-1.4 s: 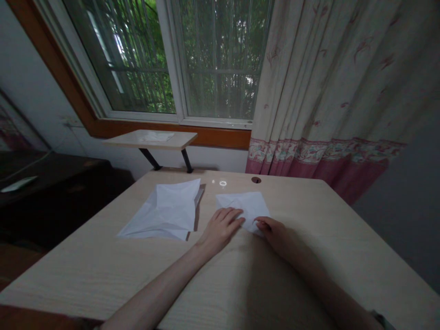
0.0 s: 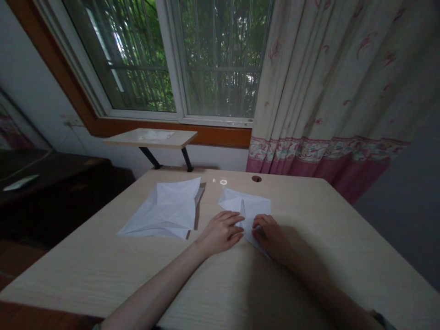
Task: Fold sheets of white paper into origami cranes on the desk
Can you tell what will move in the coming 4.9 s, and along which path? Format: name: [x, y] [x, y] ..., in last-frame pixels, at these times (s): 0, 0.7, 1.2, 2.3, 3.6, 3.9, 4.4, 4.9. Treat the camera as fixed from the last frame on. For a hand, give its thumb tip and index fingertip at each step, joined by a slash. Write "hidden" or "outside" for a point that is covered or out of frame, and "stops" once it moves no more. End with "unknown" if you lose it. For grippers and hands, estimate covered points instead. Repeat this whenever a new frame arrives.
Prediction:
left hand: [242, 236]/[245, 233] [239, 231]/[242, 229] [240, 230]/[241, 229] [236, 223]/[240, 223] [240, 244]/[229, 241] [243, 252]/[228, 247] [245, 260]/[229, 252] [248, 269]/[230, 257]
right hand: [259, 231]/[254, 230] [259, 230]/[250, 229] [262, 235]/[246, 228] stops

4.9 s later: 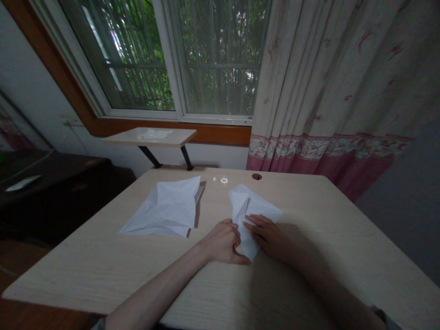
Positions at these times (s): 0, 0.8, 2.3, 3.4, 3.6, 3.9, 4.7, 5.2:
square sheet of white paper: [251, 214] [251, 213] [251, 213] [247, 215] [246, 214] [246, 212] [245, 209] [246, 205]
left hand: [248, 266]/[231, 254] [239, 230]/[233, 236] [237, 224]/[245, 216] [243, 231]/[245, 230] [244, 234]/[245, 228] [247, 239]/[246, 222] [243, 243]/[244, 219] [243, 230]/[243, 223]
right hand: [255, 234]/[243, 225] [255, 234]/[243, 225] [258, 230]/[247, 223] [258, 228]/[250, 216] [259, 227]/[251, 216] [262, 225]/[254, 216] [262, 227]/[254, 221] [258, 230]/[253, 222]

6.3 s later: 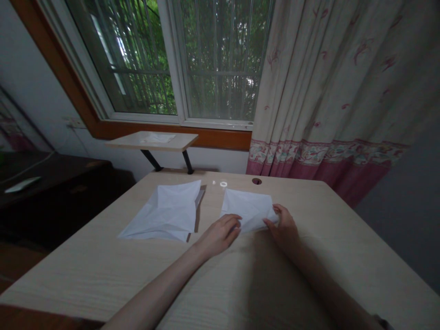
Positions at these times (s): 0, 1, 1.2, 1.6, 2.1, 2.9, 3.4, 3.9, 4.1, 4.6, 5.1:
square sheet of white paper: [248, 210] [247, 209] [246, 210] [240, 211] [237, 212] stops
left hand: [239, 229]/[242, 229] [236, 228]/[240, 216] [236, 228]/[240, 217] [238, 230]/[241, 222] [240, 232]/[245, 232] [236, 235]/[249, 224] [241, 236]/[249, 225] [242, 236]/[248, 227] stops
right hand: [267, 215]/[273, 206] [260, 235]/[246, 229] [257, 238]/[244, 235] [260, 234]/[247, 228] [262, 233]/[248, 227] [267, 231]/[255, 230] [269, 226]/[258, 224] [264, 226]/[258, 227] [265, 224]/[263, 228] [264, 226]/[264, 232] [261, 229]/[262, 234]

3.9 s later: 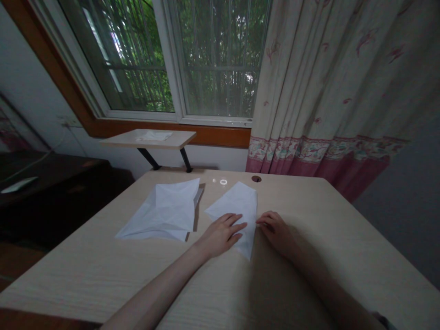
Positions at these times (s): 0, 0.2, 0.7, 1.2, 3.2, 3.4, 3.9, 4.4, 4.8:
right hand: [263, 224]/[257, 225] [265, 222]/[262, 226] [264, 224]/[264, 230] [261, 227]/[262, 232] [256, 255]/[257, 255] [256, 260]/[256, 261] [256, 258]/[256, 259] [265, 221]/[261, 229] [262, 222]/[259, 229]

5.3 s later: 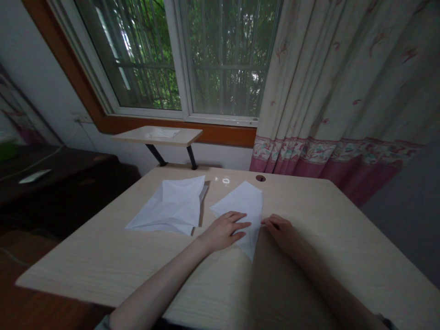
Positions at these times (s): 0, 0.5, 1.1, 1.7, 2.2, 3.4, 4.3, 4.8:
left hand: [245, 234]/[253, 225] [244, 233]/[251, 226] [243, 228]/[252, 225] [247, 238]/[252, 230] [242, 220]/[241, 223] [252, 242]/[261, 229] [249, 233]/[255, 224] [248, 233]/[254, 224]
right hand: [266, 221]/[263, 228] [265, 220]/[260, 225] [264, 224]/[256, 216] [263, 217]/[266, 225] [264, 217]/[265, 224] [263, 219]/[261, 215] stops

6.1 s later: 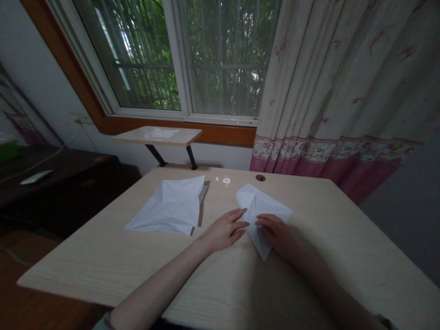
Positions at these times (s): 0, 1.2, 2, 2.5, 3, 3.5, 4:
left hand: [243, 232]/[250, 226] [237, 220]/[236, 220] [238, 227]/[235, 229] [237, 236]/[235, 237] [238, 244]/[232, 242] [242, 256]/[232, 245] [245, 267]/[232, 248]
right hand: [267, 228]/[257, 224] [261, 235]/[249, 228] stops

